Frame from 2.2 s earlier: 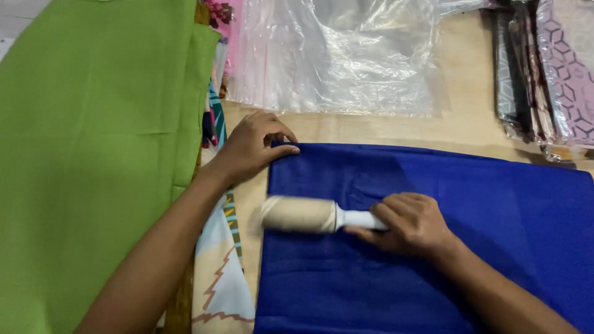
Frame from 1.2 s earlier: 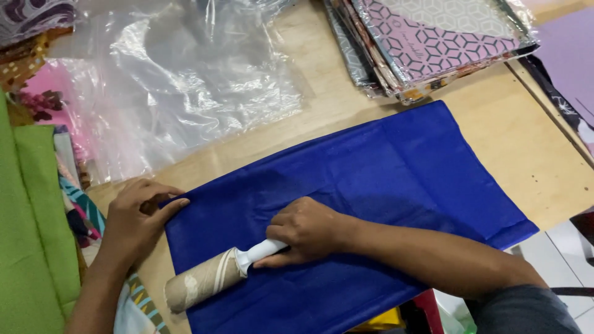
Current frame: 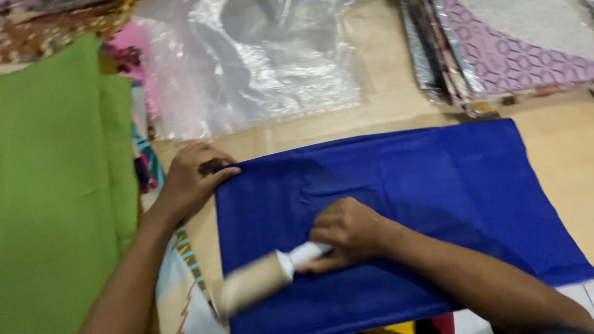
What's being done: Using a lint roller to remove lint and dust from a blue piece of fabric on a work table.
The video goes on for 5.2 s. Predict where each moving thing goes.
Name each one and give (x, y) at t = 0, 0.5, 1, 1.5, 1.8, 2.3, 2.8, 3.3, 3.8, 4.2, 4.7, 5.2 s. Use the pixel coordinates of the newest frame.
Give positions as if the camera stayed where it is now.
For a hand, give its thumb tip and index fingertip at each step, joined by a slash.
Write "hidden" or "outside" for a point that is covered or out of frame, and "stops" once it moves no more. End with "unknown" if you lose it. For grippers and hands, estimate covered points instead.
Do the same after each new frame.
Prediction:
lint roller with white handle: (272, 274) (273, 285) (272, 295) (276, 267) (280, 302) (309, 187) (293, 249) (415, 269) (549, 270) (503, 273) outside (456, 169)
left hand: (243, 170)/(235, 162) (238, 171)/(233, 162) (237, 172)/(234, 166) (235, 172)/(231, 166) (234, 173)/(230, 168) (235, 174)/(229, 168) (237, 173)/(232, 166) (250, 173)/(231, 174) (316, 229)/(295, 241) (330, 261)/(303, 267) (319, 247)/(301, 254) (267, 179)/(249, 142)
right hand: (301, 269)/(320, 246) (299, 278)/(317, 252) (300, 284)/(323, 255) (306, 264)/(316, 237) (305, 285)/(322, 252) (338, 198)/(358, 196) (322, 259)/(360, 254) (438, 321)/(452, 296) (564, 315)/(583, 304) (514, 321)/(550, 306) outside (478, 201)/(484, 191)

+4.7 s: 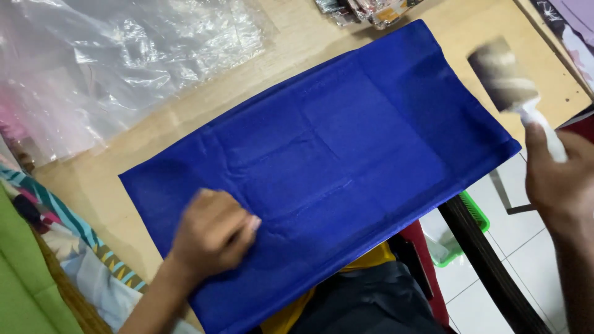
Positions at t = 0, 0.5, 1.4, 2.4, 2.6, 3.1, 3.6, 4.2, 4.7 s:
lint roller with white handle: (515, 96) (380, 90) (452, 53) (443, 63) (426, 87) (458, 63) (465, 48) (440, 60) (421, 79)
left hand: (258, 217)/(243, 230) (185, 165)/(150, 131) (188, 171)/(160, 159) (186, 169)/(170, 175) (185, 169)/(168, 174) (166, 172)/(159, 174) stops
right hand: (534, 121)/(551, 170) (407, 116)/(411, 103) (467, 89)/(475, 89) (467, 89)/(467, 107) (491, 85)/(489, 132) (517, 84)/(505, 127) (516, 82)/(493, 116) (474, 85)/(472, 92) (446, 102)/(456, 106)

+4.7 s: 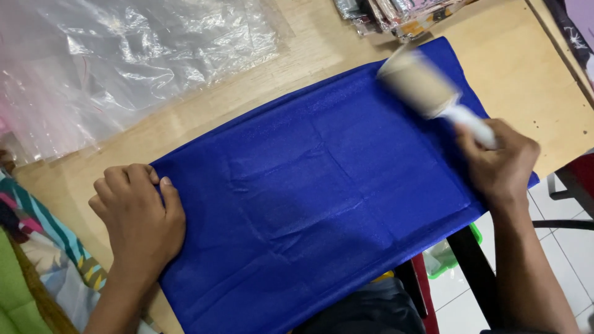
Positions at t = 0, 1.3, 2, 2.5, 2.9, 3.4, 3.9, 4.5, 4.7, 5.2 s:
lint roller with white handle: (437, 99) (460, 84) (474, 76) (446, 94) (431, 103) (447, 87) (474, 80) (455, 89) (435, 105) (465, 82)
right hand: (462, 125)/(472, 130) (480, 116)/(486, 124) (490, 108)/(495, 132) (471, 120)/(477, 137) (459, 124)/(466, 132) (468, 113)/(485, 144) (489, 108)/(490, 132) (477, 113)/(486, 132) (471, 123)/(478, 140) (484, 111)/(485, 125)

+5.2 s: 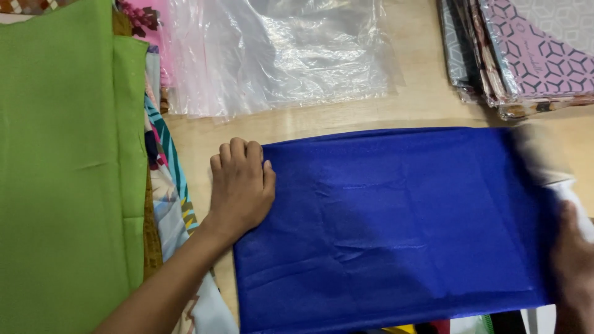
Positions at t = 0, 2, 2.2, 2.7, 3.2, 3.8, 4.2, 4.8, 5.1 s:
lint roller with white handle: (551, 173) (570, 172) (554, 174) (557, 175) (542, 187) (583, 186) (587, 187) (552, 184) (539, 187)
right hand: (567, 206)/(562, 220) (574, 203)/(559, 219) (574, 201)/(577, 226) (575, 207)/(577, 224) (564, 218)/(562, 234) (592, 218)/(584, 253) (593, 219)/(584, 247) (576, 218)/(571, 232) (567, 220)/(564, 232)

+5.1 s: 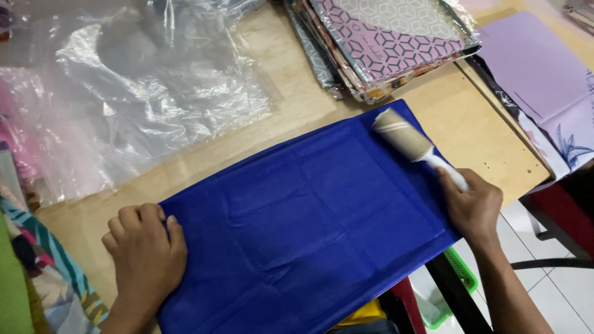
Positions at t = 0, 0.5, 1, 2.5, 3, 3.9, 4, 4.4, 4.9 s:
lint roller with white handle: (418, 148) (450, 136) (418, 148) (421, 141) (461, 130) (509, 156) (483, 122) (222, 61) (217, 80)
left hand: (172, 221)/(162, 222) (171, 221)/(161, 220) (176, 219)/(163, 220) (174, 220)/(159, 219) (169, 220)/(158, 218) (164, 222)/(153, 219) (160, 221)/(150, 218) (135, 221)/(122, 208) (146, 212)/(137, 201)
right hand: (444, 167)/(448, 177) (463, 161)/(463, 177) (448, 166)/(456, 176) (451, 162)/(465, 180) (475, 160)/(487, 186) (526, 194)/(544, 215) (499, 161)/(504, 179) (262, 91)/(269, 77) (261, 93)/(263, 67)

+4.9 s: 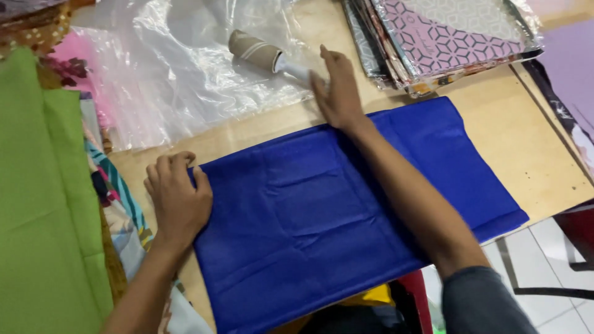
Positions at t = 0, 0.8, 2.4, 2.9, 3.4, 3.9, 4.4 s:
folded blue fabric: (350, 212) (348, 219) (329, 205) (333, 208) (340, 212) (338, 218) (331, 207)
left hand: (200, 171)/(193, 160) (194, 179)/(190, 174) unknown
right hand: (312, 78)/(318, 52) (404, 132)/(401, 113) (505, 211)/(499, 205) (508, 219)/(502, 211) (530, 240)/(503, 219) (453, 106)/(464, 106) (424, 108)/(442, 99)

